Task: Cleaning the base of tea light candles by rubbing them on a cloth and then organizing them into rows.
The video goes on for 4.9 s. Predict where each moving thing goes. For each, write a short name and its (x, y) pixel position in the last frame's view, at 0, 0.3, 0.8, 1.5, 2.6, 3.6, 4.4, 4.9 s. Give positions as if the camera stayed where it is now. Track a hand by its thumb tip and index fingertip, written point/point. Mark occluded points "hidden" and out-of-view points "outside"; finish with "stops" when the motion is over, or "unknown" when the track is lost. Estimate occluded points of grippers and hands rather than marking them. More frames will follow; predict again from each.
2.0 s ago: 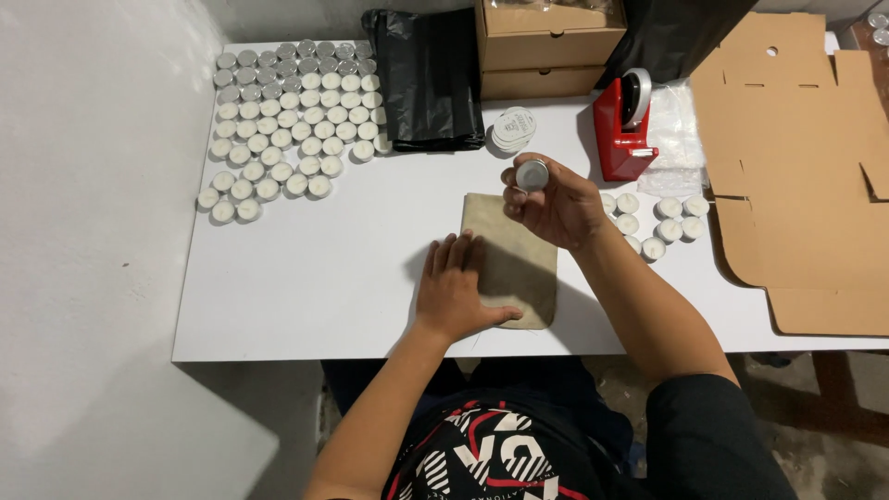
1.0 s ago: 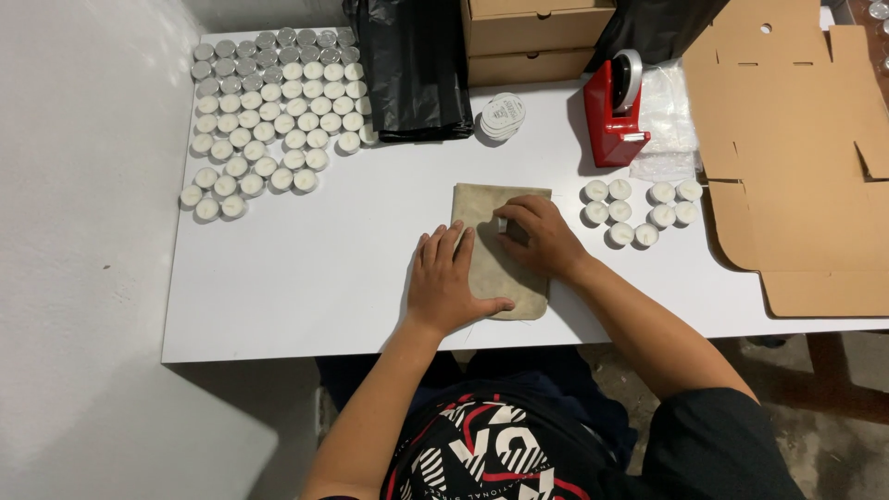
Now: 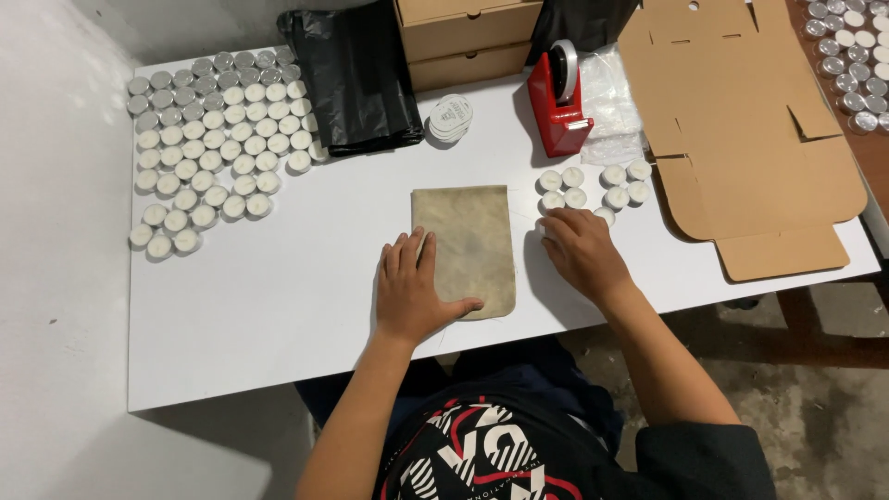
white tea light candle in metal cup: (521, 226) (558, 221) stops
white tea light candle in metal cup: (185, 242) (185, 242) (185, 242) (185, 242) (445, 260) (439, 274) (438, 235) (431, 288)
left hand: (485, 305)/(432, 237) (484, 303)/(431, 236) (484, 300)/(432, 236) (346, 231)/(331, 206) (459, 280)/(446, 243) (483, 354)/(464, 322) (458, 348)/(462, 327) (462, 350)/(461, 328)
right hand: (548, 239)/(543, 224) (560, 241)/(551, 229) (536, 256)/(542, 234) (490, 295)/(486, 269) (489, 282)/(497, 241) (478, 273)/(475, 239) (442, 250)/(435, 226) (438, 303)/(422, 283)

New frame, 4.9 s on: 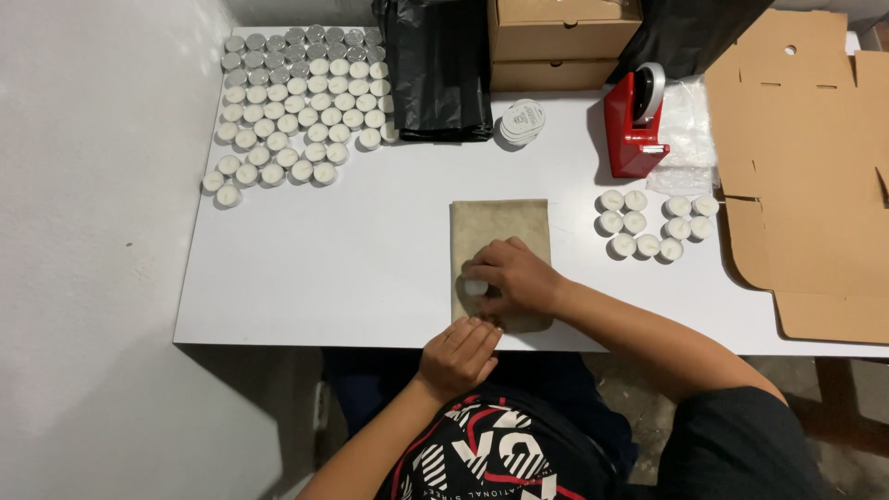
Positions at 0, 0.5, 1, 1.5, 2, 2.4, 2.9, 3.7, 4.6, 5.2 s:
white tea light candle in metal cup: (475, 285) (496, 238) (507, 224) (482, 285) (489, 255) (493, 254) (492, 252) (491, 244) (499, 230) (493, 257)
right hand: (478, 300)/(467, 278) (498, 255)/(491, 228) (506, 240)/(502, 217) (480, 295)/(474, 274) (491, 269)/(486, 246) (492, 268)/(491, 242) (490, 269)/(488, 240) (491, 254)/(488, 234) (498, 245)/(502, 220) (492, 272)/(490, 247)

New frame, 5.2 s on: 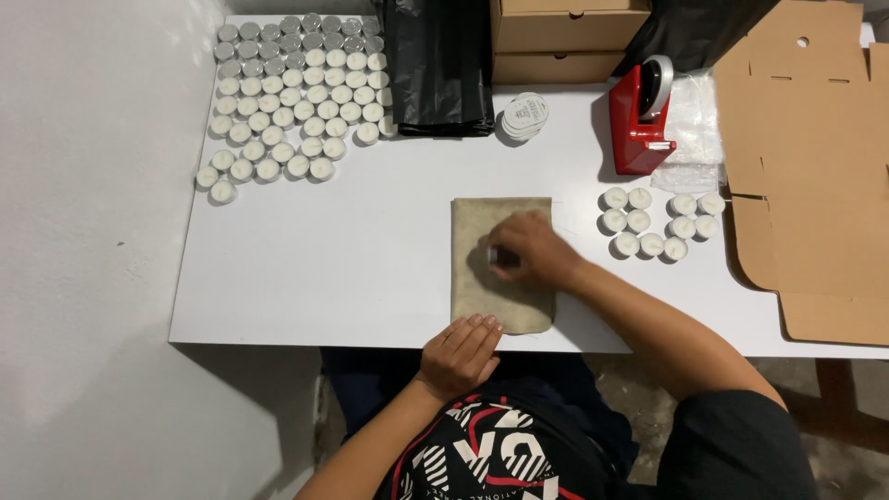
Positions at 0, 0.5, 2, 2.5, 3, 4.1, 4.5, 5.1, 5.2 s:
white tea light candle in metal cup: (493, 254) (490, 212) (476, 272) (497, 223) (529, 246) (504, 257) (502, 261) stops
left hand: (497, 346)/(501, 327) (497, 346)/(501, 327) (497, 347)/(500, 328) (497, 346)/(501, 327) (497, 348)/(502, 327) (501, 307)/(487, 251) (504, 314)/(479, 242) stops
right hand: (493, 269)/(491, 244) (490, 227)/(489, 204) (478, 291)/(471, 266) (495, 241)/(496, 213) (540, 257)/(521, 227) (504, 266)/(505, 237) (497, 278)/(494, 242) (496, 278)/(491, 254) (499, 281)/(486, 257)

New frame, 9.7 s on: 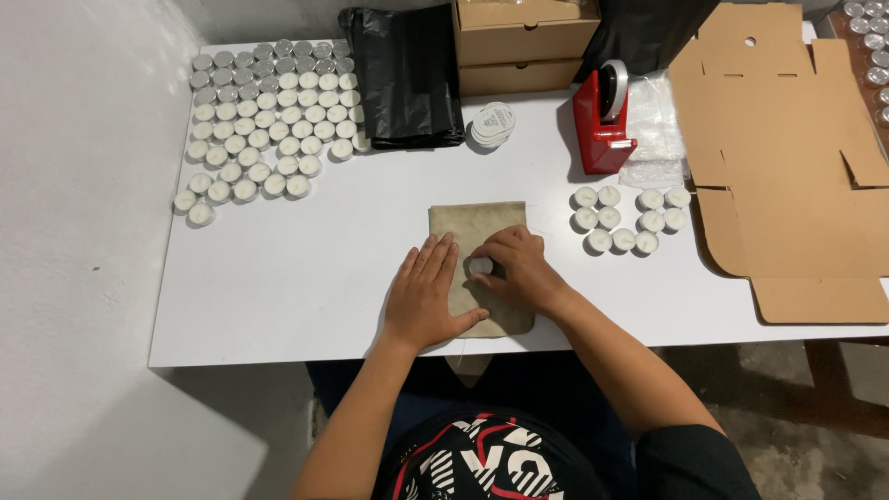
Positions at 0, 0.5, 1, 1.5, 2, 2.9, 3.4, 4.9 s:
white tea light candle in metal cup: (481, 265) (477, 269) (479, 261) (482, 263) (479, 258) (492, 238) (477, 261) (475, 248)
right hand: (477, 280)/(475, 257) (476, 285)/(475, 262) (481, 275)/(478, 251) (478, 278)/(482, 253) (476, 276)/(477, 245) (489, 248)/(489, 229) (475, 278)/(476, 253) (472, 261)/(473, 234)

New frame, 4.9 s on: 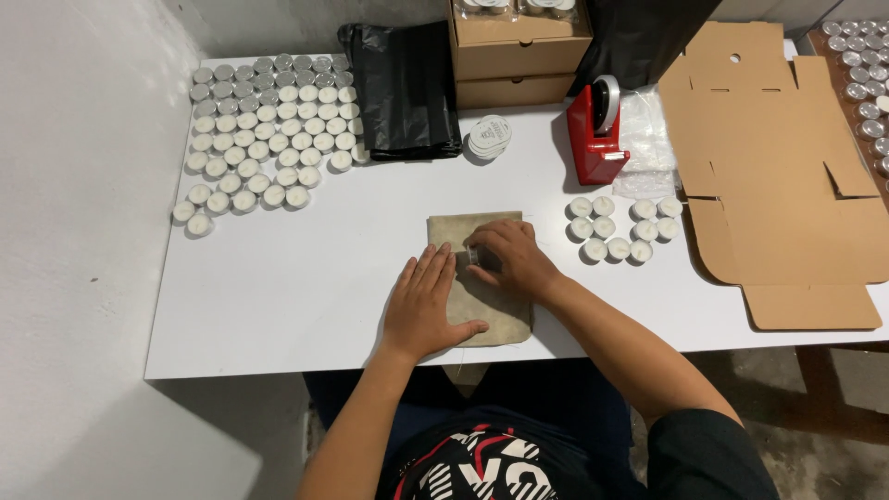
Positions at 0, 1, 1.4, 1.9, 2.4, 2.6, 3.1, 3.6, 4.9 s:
white tea light candle in metal cup: (472, 257) (478, 248) (470, 270) (471, 262) (479, 242) (470, 278) (469, 240) (452, 222) (492, 218)
left hand: (488, 328)/(453, 257) (489, 331)/(454, 259) (490, 333)/(453, 259) (493, 333)/(452, 254) (493, 337)/(445, 249) (489, 334)/(448, 250) (496, 377)/(471, 325) (474, 369)/(471, 328) (467, 360)/(475, 329)
right hand: (470, 269)/(470, 243) (477, 263)/(476, 239) (471, 285)/(467, 259) (470, 274)/(469, 254) (475, 254)/(471, 235) (466, 290)/(464, 271) (468, 255)/(462, 231) (451, 233)/(449, 214) (490, 228)/(490, 211)

